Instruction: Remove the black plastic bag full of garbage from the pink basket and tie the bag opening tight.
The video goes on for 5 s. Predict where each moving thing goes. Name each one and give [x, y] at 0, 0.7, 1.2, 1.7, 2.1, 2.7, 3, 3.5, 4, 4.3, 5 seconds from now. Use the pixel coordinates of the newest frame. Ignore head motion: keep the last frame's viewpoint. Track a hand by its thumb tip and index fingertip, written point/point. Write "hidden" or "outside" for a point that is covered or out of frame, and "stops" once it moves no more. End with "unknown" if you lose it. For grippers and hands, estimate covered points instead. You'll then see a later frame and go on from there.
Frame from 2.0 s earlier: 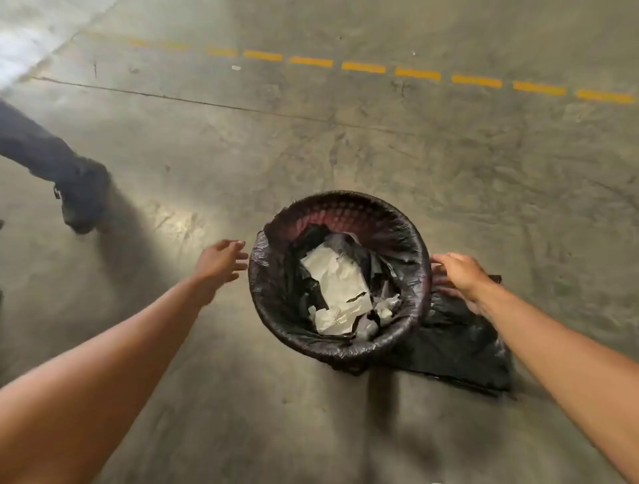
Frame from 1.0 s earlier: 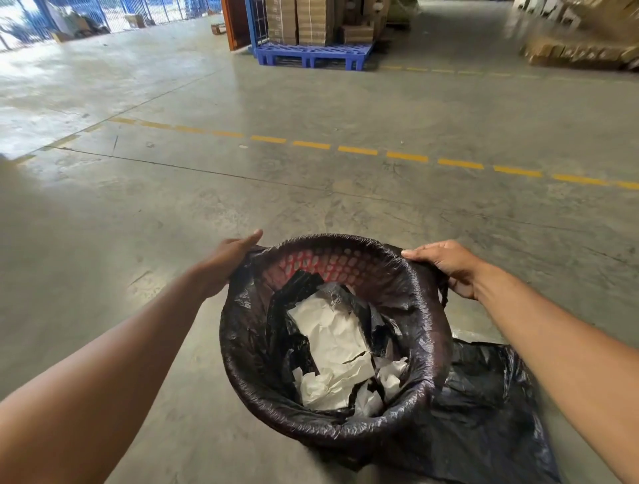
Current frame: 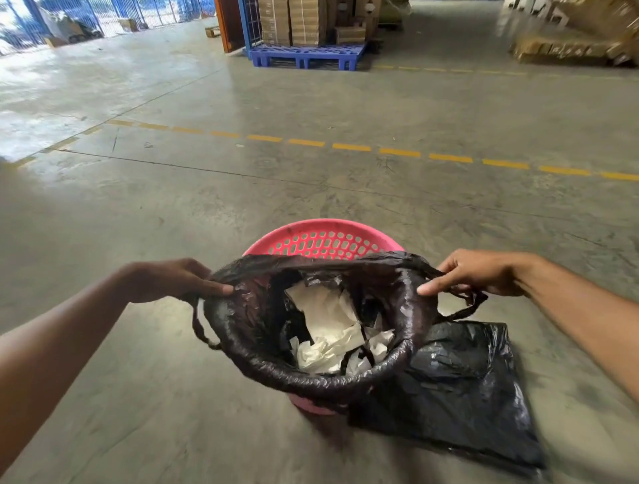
black garbage bag filled with paper: [324, 321] [325, 320] [329, 306] [330, 303] [327, 304] [325, 307] [323, 308] [319, 321] stops
left hand: [232, 291]/[220, 305] [243, 248]/[227, 257] [321, 151]/[317, 177] [348, 200]/[340, 156] [361, 231]/[363, 185] [346, 183]/[348, 232] [321, 191]/[336, 213] [326, 203]/[319, 233] [338, 252]/[341, 257] [318, 229]/[309, 254] [300, 269]/[280, 274]
right hand: [418, 296]/[443, 299] [412, 270]/[410, 254] [361, 166]/[375, 180] [369, 167]/[375, 181] [362, 182]/[343, 170] [362, 199]/[352, 187] [374, 196]/[373, 191] [334, 280]/[324, 282] [347, 232]/[321, 230] [343, 245]/[340, 233] [355, 273]/[353, 268]

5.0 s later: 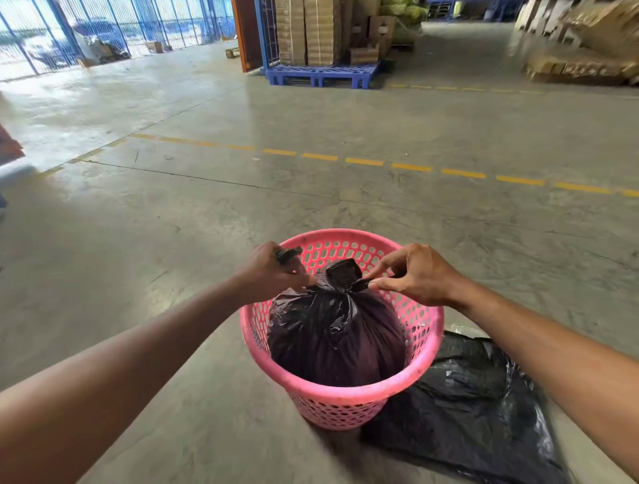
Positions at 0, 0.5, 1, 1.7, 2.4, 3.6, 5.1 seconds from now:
left hand: [315, 279]/[296, 283] [297, 297]/[286, 304] [328, 280]/[324, 283] [377, 297]/[386, 286] [348, 261]/[355, 278] [331, 281]/[352, 267] [310, 283]/[300, 282]
right hand: [370, 284]/[369, 279] [379, 293]/[377, 290] [381, 302]/[392, 291] [351, 240]/[363, 243] [363, 268]/[352, 265] [353, 300]/[352, 270] [377, 300]/[377, 296]

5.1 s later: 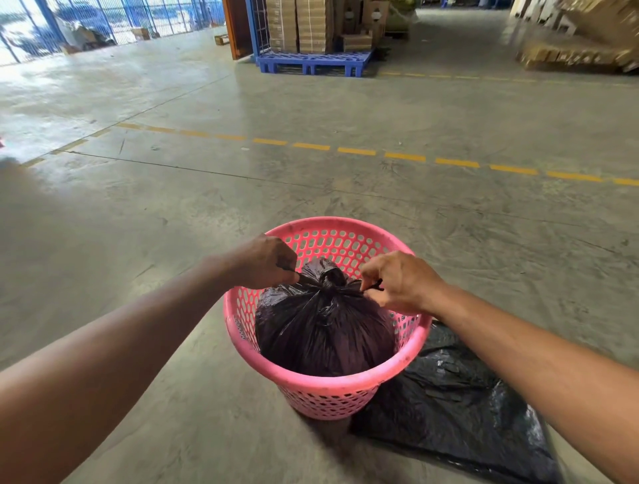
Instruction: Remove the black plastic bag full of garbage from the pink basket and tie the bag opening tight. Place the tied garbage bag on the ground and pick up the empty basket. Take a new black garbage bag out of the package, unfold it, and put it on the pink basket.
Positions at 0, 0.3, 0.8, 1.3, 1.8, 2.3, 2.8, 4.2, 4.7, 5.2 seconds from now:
black garbage bag filled with paper: [326, 324] [327, 328] [324, 309] [244, 163] [146, 271] [152, 311] [178, 360] stops
pink perforated plastic basket: [327, 315] [327, 315] [329, 321] [328, 322] [336, 315] [336, 313] [322, 306] [285, 295] stops
new empty black garbage bag: [454, 407] [454, 407] [454, 407] [454, 407] [454, 407] [454, 407] [454, 407] [446, 386] [453, 381] [464, 387]
left hand: [297, 274]/[287, 273] [335, 315]/[330, 275] [318, 262]/[321, 255] [163, 63]/[152, 59] [108, 209]/[101, 208] [130, 265]/[95, 264] [234, 283]/[227, 273] [376, 403]/[353, 393] [367, 396]/[372, 396] [387, 399]/[368, 390]
right hand: [367, 291]/[366, 287] [404, 257]/[411, 243] [414, 266]/[412, 269] [411, 264]/[411, 274] [410, 280]/[413, 296] [410, 282]/[406, 288] [407, 269]/[407, 283] [522, 428]/[536, 429] [543, 422]/[552, 423] [564, 401]/[560, 387]

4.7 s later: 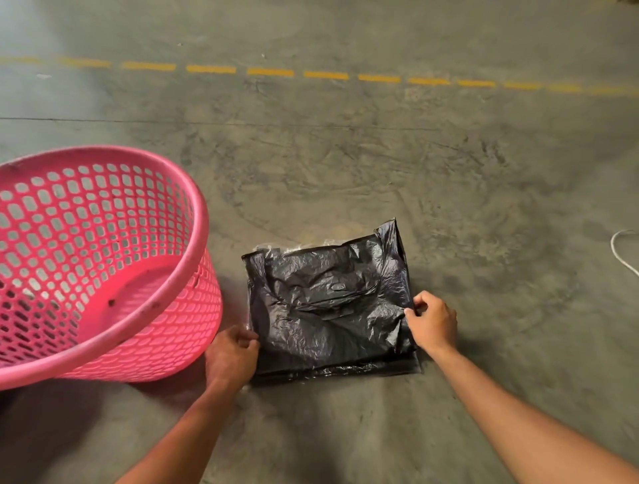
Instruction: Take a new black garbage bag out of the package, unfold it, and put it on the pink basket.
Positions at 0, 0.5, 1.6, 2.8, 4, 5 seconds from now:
new empty black garbage bag: [332, 304] [338, 309] [367, 271] outside outside outside
left hand: [253, 347]/[256, 346] [272, 343]/[256, 339] [336, 257]/[340, 252] outside outside outside
right hand: [406, 314]/[412, 313] [415, 295]/[411, 284] [429, 230]/[411, 228] outside [131, 192]/[126, 170] [112, 299]/[128, 269]

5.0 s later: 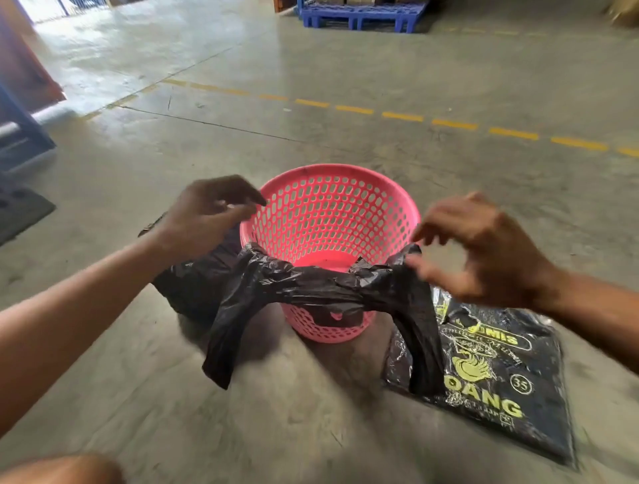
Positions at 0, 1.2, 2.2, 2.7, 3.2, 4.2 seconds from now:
new empty black garbage bag: [327, 287] [339, 252] [333, 242] [342, 248] [331, 245] [334, 245]
left hand: [261, 216]/[272, 207] [330, 189]/[318, 181] [308, 270]/[297, 230] [278, 298]/[282, 226] [243, 247]/[265, 213] [270, 176]/[265, 186]
right hand: [409, 263]/[416, 249] [341, 318]/[346, 337] [386, 233]/[396, 221] [415, 280]/[428, 195] [427, 228]/[410, 206] [401, 186]/[405, 191]

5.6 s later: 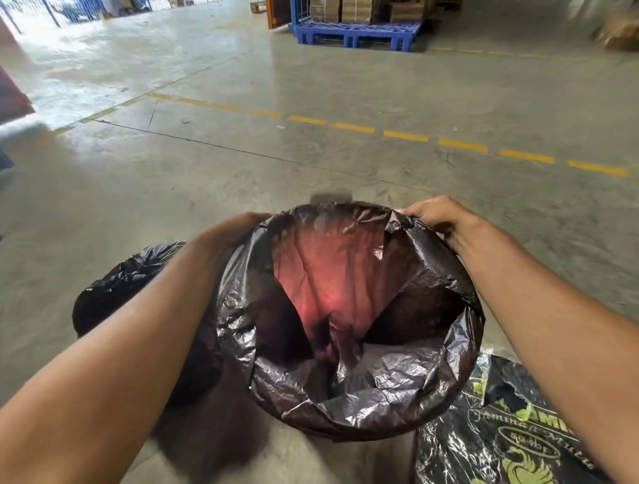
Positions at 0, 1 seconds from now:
left hand: [269, 228]/[279, 243] [220, 281]/[224, 310]
right hand: [399, 224]/[397, 220] [472, 272]/[470, 285]

